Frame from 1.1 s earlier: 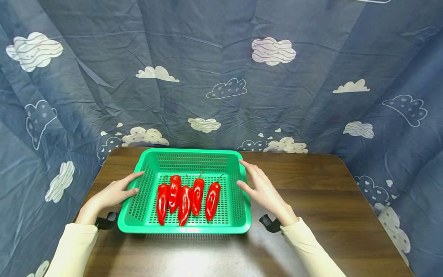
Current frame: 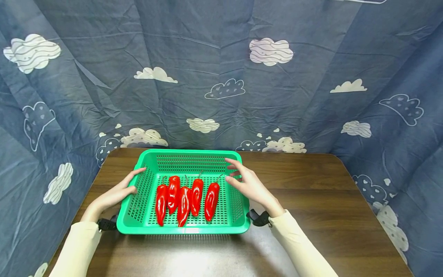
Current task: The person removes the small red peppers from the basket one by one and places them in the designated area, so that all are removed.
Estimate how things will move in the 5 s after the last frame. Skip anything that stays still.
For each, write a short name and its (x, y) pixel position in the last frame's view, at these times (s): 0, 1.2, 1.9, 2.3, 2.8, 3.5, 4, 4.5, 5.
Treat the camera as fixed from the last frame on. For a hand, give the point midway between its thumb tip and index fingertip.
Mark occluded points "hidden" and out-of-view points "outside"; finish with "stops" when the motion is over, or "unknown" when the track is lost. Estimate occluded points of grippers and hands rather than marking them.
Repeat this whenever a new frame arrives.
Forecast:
red pepper: (212, 201) (212, 201) (211, 201) (211, 201) (210, 202) (207, 195) (211, 189) (214, 185) (224, 180)
right hand: (231, 168) (221, 170) (216, 180) (216, 184) (214, 188) (213, 181) (213, 175) (217, 171) (228, 164)

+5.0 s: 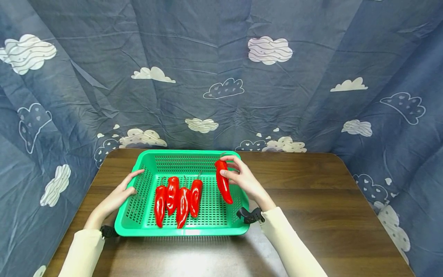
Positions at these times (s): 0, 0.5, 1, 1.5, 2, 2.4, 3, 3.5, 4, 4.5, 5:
red pepper: (223, 182) (236, 177) (249, 175) (257, 177) (260, 183) (258, 187) (256, 190) (257, 190) (262, 191) (257, 190) (257, 191)
right hand: (227, 165) (242, 160) (256, 159) (265, 162) (267, 168) (264, 173) stops

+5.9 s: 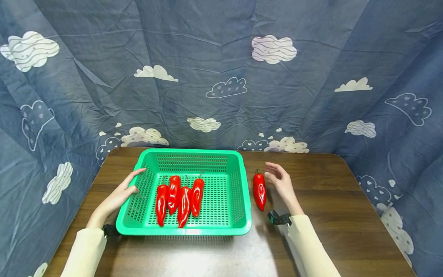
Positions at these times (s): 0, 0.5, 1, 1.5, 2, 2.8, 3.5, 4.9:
right hand: (271, 167) (265, 162) (253, 158) (240, 157) (226, 160) (212, 167) (207, 171) (201, 183)

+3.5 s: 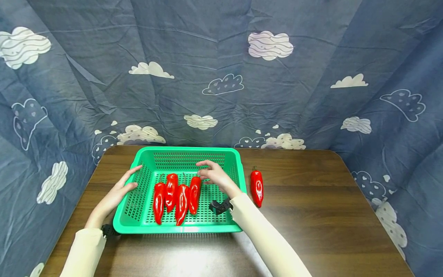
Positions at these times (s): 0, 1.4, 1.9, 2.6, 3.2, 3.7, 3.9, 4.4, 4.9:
red pepper: (195, 195) (194, 195) (194, 190) (199, 183) (206, 180) (216, 177) (221, 176) (233, 174) (249, 173)
right hand: (204, 169) (198, 181) (199, 174) (204, 167) (210, 163) (221, 161) (225, 160) (239, 158) (256, 157)

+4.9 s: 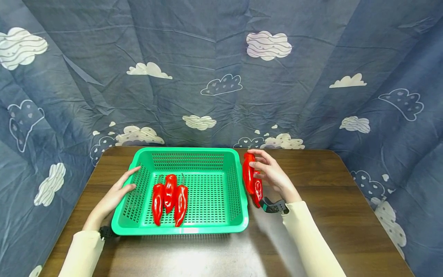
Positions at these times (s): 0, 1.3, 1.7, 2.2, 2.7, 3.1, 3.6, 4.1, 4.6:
red pepper: (248, 173) (271, 185) (271, 185) (268, 187) (267, 187) stops
right hand: (255, 157) (276, 168) (277, 169) (276, 172) (274, 173) (273, 173) (275, 172) (281, 169) (277, 163)

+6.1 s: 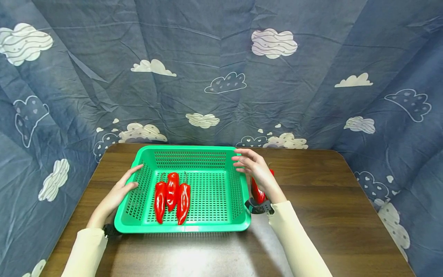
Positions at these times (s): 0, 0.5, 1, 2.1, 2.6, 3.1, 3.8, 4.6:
right hand: (243, 154) (230, 157) (221, 158) (202, 165) (196, 170) (193, 176) (189, 186) (190, 182)

